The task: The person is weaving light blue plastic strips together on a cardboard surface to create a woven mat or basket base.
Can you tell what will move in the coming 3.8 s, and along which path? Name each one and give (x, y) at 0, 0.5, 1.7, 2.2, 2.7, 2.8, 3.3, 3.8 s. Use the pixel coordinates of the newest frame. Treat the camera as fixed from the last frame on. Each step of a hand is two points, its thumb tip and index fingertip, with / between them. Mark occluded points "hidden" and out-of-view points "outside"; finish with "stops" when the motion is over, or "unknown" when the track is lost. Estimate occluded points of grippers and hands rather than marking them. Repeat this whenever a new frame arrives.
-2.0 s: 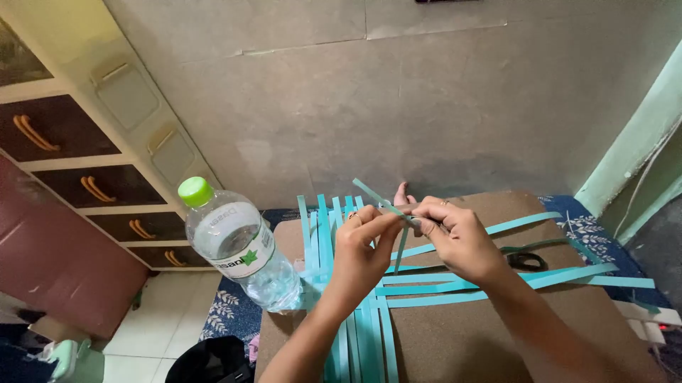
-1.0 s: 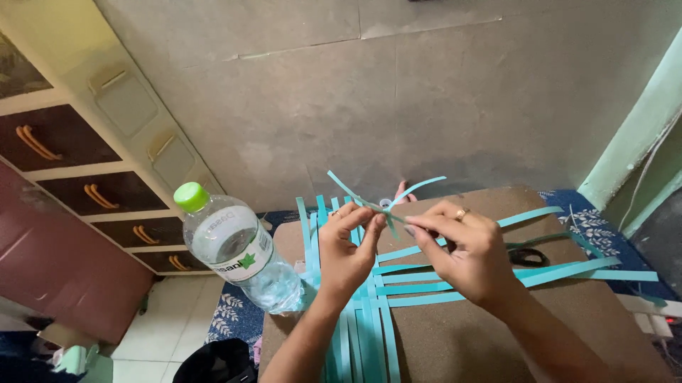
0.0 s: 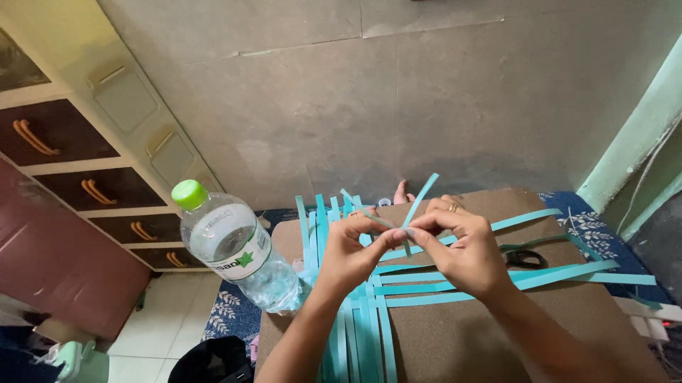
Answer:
left hand: (407, 234)/(399, 239) (401, 223)/(399, 236) (396, 231)/(401, 238) (401, 228)/(410, 224) (401, 226)/(396, 230) (402, 224)/(399, 228) (408, 236)/(400, 226) (397, 241)/(394, 237)
right hand: (411, 228)/(407, 235) (417, 244)/(414, 246) (410, 237)/(404, 222) (407, 234)/(402, 227) (401, 227)/(396, 222) (404, 224)/(398, 222) (424, 220)/(420, 223) (415, 237)/(411, 241)

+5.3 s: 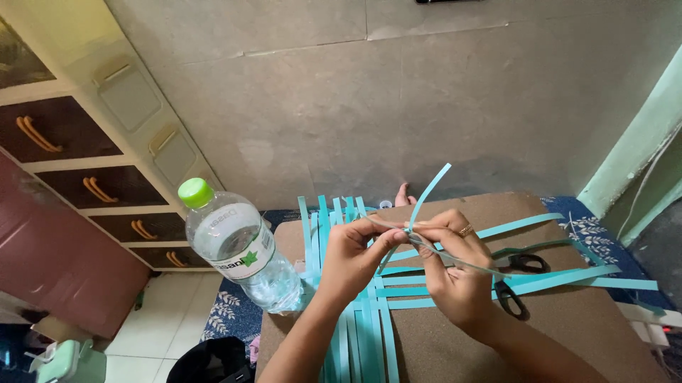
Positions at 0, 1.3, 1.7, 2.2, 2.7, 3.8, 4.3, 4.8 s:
small knotted piece of light blue strips: (410, 231) (412, 223) (409, 225) (410, 225) (400, 220) (397, 224) (409, 226) (400, 222)
left hand: (404, 233)/(407, 231) (404, 226)/(414, 225) (413, 235)/(411, 221) (413, 232)/(408, 214) (403, 224)/(403, 216) (403, 233)/(404, 217) (409, 234)/(412, 224) (399, 222)/(393, 206)
right hand: (416, 236)/(411, 230) (416, 224)/(414, 222) (420, 223)/(419, 221) (421, 222)/(418, 222) (414, 225)/(410, 225) (440, 229)/(435, 217) (433, 223)/(420, 219) (423, 224)/(415, 220)

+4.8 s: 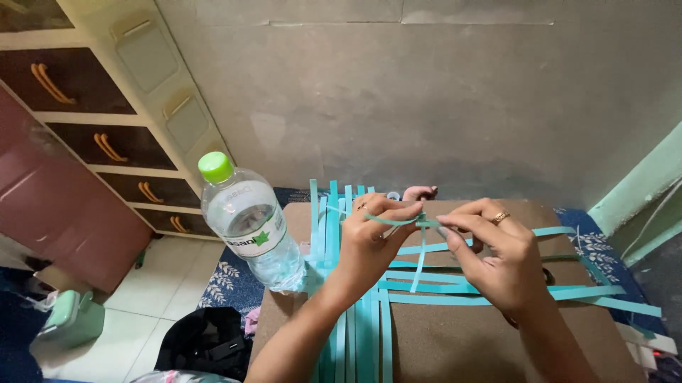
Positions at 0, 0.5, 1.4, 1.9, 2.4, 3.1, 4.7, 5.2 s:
small knotted piece of light blue strips: (423, 222) (423, 216) (423, 222) (425, 216) (432, 219) (426, 218) (390, 195) hidden
left hand: (421, 222)/(419, 206) (412, 214)/(419, 207) (413, 219)/(423, 217) (409, 215)/(415, 208) (420, 219)/(423, 207) (424, 227)/(423, 215) (399, 260)/(386, 208) outside/(371, 329)
right hand: (448, 228)/(440, 223) (438, 232)/(441, 246) (436, 227)/(438, 239) (451, 219)/(449, 209) (458, 219)/(451, 206) (422, 229)/(423, 217) (574, 288)/(595, 220) (603, 375)/(610, 368)

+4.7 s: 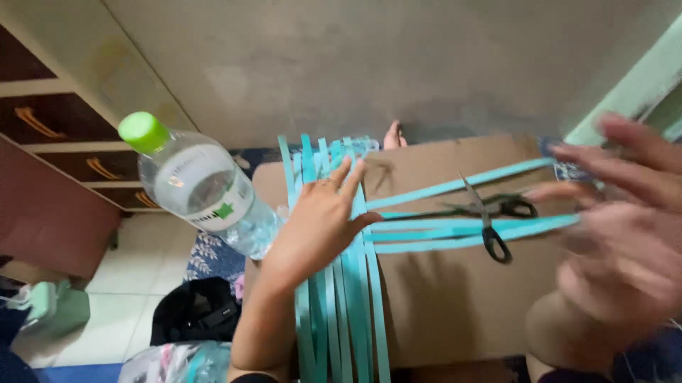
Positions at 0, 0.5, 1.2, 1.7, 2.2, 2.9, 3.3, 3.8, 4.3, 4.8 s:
left hand: (380, 217)/(361, 162) outside/(354, 298) outside outside outside (421, 311)/(429, 305) (425, 298)/(391, 261) (406, 290)/(376, 265) (393, 270)/(379, 285) (384, 255)/(383, 256)
right hand: (574, 231)/(598, 150) (589, 304)/(595, 296) outside outside outside (503, 353)/(499, 348) (383, 218)/(364, 207) (379, 220)/(359, 210) (367, 223)/(357, 212) (382, 242)/(369, 212)

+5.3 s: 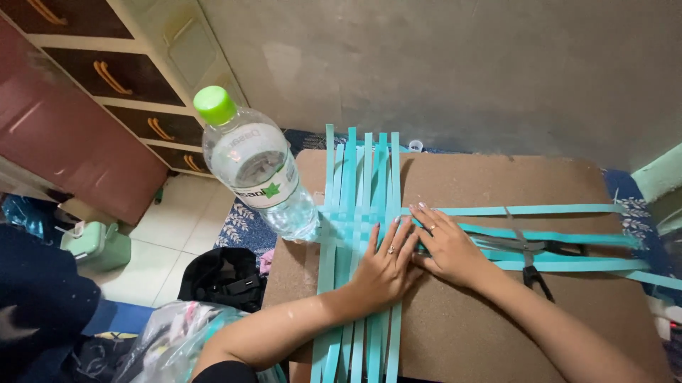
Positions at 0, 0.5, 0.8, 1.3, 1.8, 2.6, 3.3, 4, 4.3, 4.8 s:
left hand: (426, 271)/(418, 232) (420, 267)/(405, 214) (418, 267)/(409, 215) (440, 296)/(446, 252) (411, 253)/(411, 208) (399, 240)/(375, 212) (408, 261)/(408, 214) (404, 261)/(401, 217) stops
right hand: (410, 256)/(406, 221) (407, 257)/(409, 226) (408, 254)/(408, 225) (412, 257)/(402, 226) (407, 253)/(406, 230) (407, 251)/(403, 226) (409, 252)/(404, 228) (408, 254)/(403, 229) (409, 258)/(404, 231) (409, 258)/(402, 238)

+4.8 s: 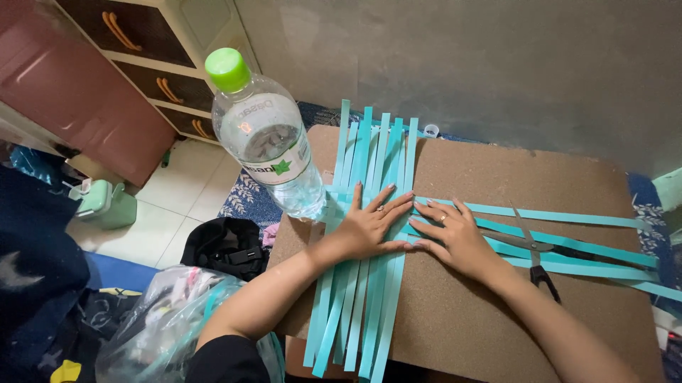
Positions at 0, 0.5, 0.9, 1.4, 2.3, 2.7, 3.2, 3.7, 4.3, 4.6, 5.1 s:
black-handled scissors: (534, 250) (534, 250) (534, 250) (534, 250) (534, 250) (534, 250) (534, 250) (534, 250) (535, 251) (534, 249) (597, 297)
left hand: (410, 249)/(412, 204) (429, 293)/(451, 249) (402, 243)/(390, 190) (409, 249)/(416, 204) (423, 272)/(434, 209) (388, 225)/(391, 103) (422, 205)/(427, 103) unknown
right hand: (416, 245)/(411, 224) (423, 242)/(417, 227) (416, 244)/(408, 225) (418, 244)/(411, 227) (479, 235)/(473, 222) unknown

